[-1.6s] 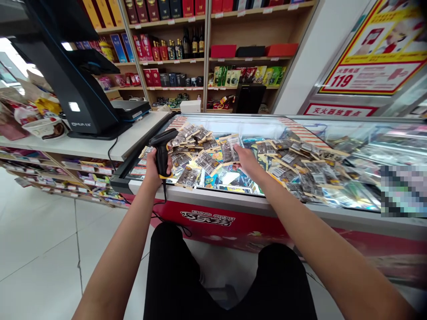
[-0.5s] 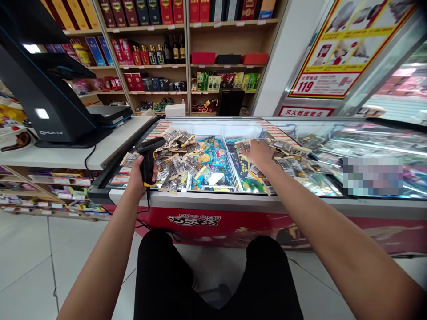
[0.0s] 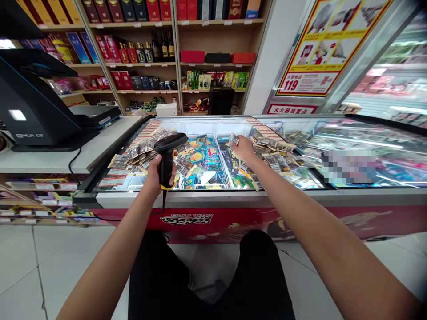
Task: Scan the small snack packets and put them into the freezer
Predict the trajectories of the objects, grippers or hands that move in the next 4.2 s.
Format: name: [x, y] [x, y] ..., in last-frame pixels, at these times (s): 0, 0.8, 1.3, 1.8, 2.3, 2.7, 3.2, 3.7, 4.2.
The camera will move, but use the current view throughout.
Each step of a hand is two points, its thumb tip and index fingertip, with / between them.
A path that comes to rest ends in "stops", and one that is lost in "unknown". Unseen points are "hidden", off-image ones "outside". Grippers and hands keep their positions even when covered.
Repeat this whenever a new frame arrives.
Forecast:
black and yellow barcode scanner: [167, 156] [181, 169] [183, 170] [183, 170] [133, 160] [129, 159] [137, 160] stops
small brown snack packet: [234, 141] [217, 149] [214, 151] [215, 152] [198, 152] [176, 161] hidden hidden hidden
small brown snack packet: hidden hidden hidden hidden hidden hidden hidden [235, 142] [204, 136]
left hand: [161, 154]/[176, 157] [178, 169]/[187, 175] [179, 169]/[190, 175] [180, 168]/[190, 176] [123, 155]/[144, 156] [121, 155]/[140, 155] [129, 156]/[148, 157] [131, 157]/[150, 158] [127, 160]/[148, 160]
right hand: [231, 145]/[233, 142] [211, 156]/[216, 153] [216, 143]/[209, 144] [214, 145]/[211, 143] [202, 158]/[204, 154] [187, 160]/[187, 158] [231, 145]/[230, 143] [235, 148]/[242, 139] [204, 138]/[203, 135]

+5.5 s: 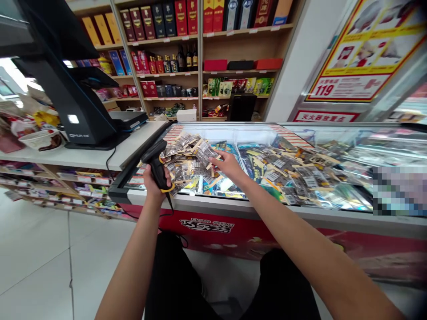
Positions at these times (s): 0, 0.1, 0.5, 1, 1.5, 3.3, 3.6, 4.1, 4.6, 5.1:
black and yellow barcode scanner: [157, 164] [160, 163] [164, 164] [173, 164] [204, 170] [188, 168] [187, 166] [195, 166] [199, 166] [200, 167]
small brown snack packet: hidden hidden hidden [267, 157] [257, 145] [215, 158] [198, 151] hidden hidden hidden
left hand: [148, 161]/[165, 162] [153, 161]/[168, 163] [158, 163]/[173, 163] [169, 167]/[181, 162] [202, 172]/[211, 172] [183, 167]/[194, 169] [184, 167]/[193, 169] [194, 168]/[200, 169] [197, 168]/[204, 169] [198, 168]/[205, 169]
right hand: [207, 158]/[208, 150] [200, 159]/[201, 151] [215, 152]/[213, 150] [259, 163]/[271, 154] [255, 151]/[259, 143] [216, 150]/[215, 152] [199, 156]/[196, 150] [265, 147]/[275, 144] unknown

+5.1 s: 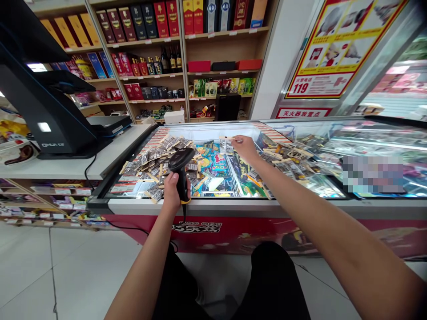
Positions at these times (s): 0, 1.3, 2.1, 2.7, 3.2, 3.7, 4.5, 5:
black and yellow barcode scanner: [181, 170] [174, 170] [182, 172] [183, 172] [185, 172] [188, 173] [169, 170] [172, 170]
small brown snack packet: [229, 145] [190, 161] hidden hidden hidden hidden hidden hidden
small brown snack packet: hidden hidden hidden [249, 150] [222, 148] [218, 158] [185, 154] hidden
left hand: [178, 172]/[187, 171] [169, 172]/[181, 171] [177, 174]/[189, 174] [179, 174]/[190, 175] [180, 173]/[191, 176] [184, 174]/[193, 180] [164, 173]/[177, 174] [167, 172]/[179, 171]
right hand: [231, 141]/[229, 142] [194, 154]/[195, 154] [249, 167]/[261, 153] [244, 161]/[250, 138] [218, 155]/[226, 139] [211, 162]/[214, 157] [188, 155]/[180, 155] [224, 144]/[227, 142]

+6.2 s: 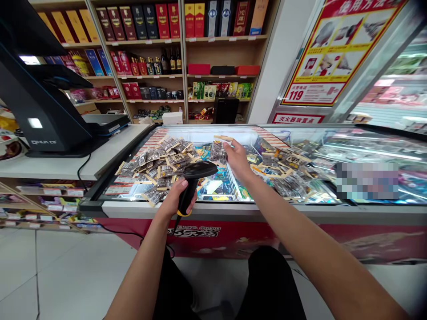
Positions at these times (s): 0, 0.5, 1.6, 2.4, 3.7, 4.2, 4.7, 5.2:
black and yellow barcode scanner: [193, 180] [194, 180] hidden [185, 174] [186, 174] [186, 173] [192, 178] [192, 178]
small brown snack packet: [220, 148] [219, 149] [189, 154] hidden hidden hidden hidden hidden
small brown snack packet: hidden hidden hidden [272, 158] [225, 152] [226, 155] [224, 161] [222, 159]
right hand: [222, 139]/[220, 142] [221, 140]/[219, 144] [193, 155]/[188, 156] [267, 162]/[277, 157] [232, 151]/[229, 147] [224, 158]/[229, 156] [224, 158]/[228, 165] [222, 159]/[227, 167]

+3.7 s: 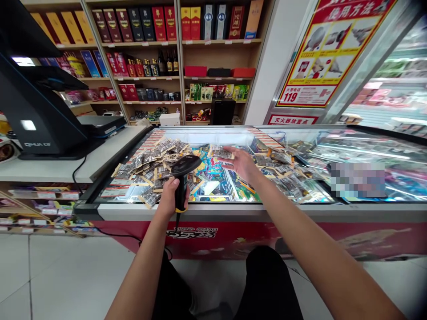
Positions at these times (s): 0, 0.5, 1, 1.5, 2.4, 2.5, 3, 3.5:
black and yellow barcode scanner: [183, 175] [183, 175] [188, 179] [188, 179] [189, 179] [189, 179] [188, 179] [159, 175]
small brown snack packet: [221, 153] [222, 156] [220, 162] [218, 160] [215, 162] [214, 162] [214, 163] [207, 147]
left hand: [179, 178]/[189, 179] [180, 178]/[188, 180] [185, 181]/[190, 186] [183, 181]/[195, 187] [187, 180]/[190, 189] [186, 180]/[189, 189] [185, 180]/[191, 186] [155, 178]/[168, 179]
right hand: [228, 152]/[225, 148] [220, 159]/[226, 157] [220, 159]/[224, 166] [218, 160]/[224, 168] [215, 162]/[219, 170] [214, 163]/[217, 170] [213, 163]/[214, 169] [201, 147]/[203, 146]

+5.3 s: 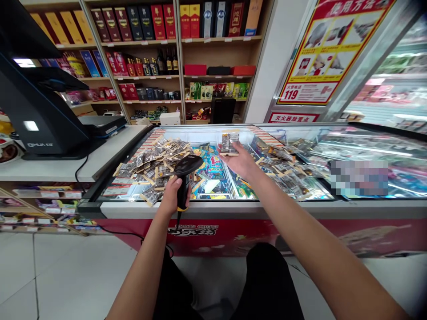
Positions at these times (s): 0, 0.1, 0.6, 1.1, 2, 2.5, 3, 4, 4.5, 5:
black and yellow barcode scanner: [185, 174] [187, 175] [191, 178] [171, 172] [165, 172] [173, 172] [181, 172] [191, 179] [180, 173] [181, 173]
small brown snack packet: [230, 143] [221, 147] [217, 151] [208, 146] hidden hidden hidden hidden hidden hidden
small brown snack packet: hidden hidden hidden hidden hidden hidden hidden [221, 153] [203, 160] hidden
left hand: [183, 177]/[189, 182] [182, 177]/[192, 182] [186, 176]/[195, 191] [166, 176]/[178, 176] [161, 175]/[172, 176] [169, 175]/[179, 174] [178, 175]/[187, 178] [185, 178]/[197, 187] [175, 175]/[188, 178] [176, 175]/[189, 177]
right hand: [231, 140]/[226, 141] [227, 140]/[215, 145] [223, 145]/[212, 149] [211, 146]/[207, 146] [197, 141]/[199, 136] unknown

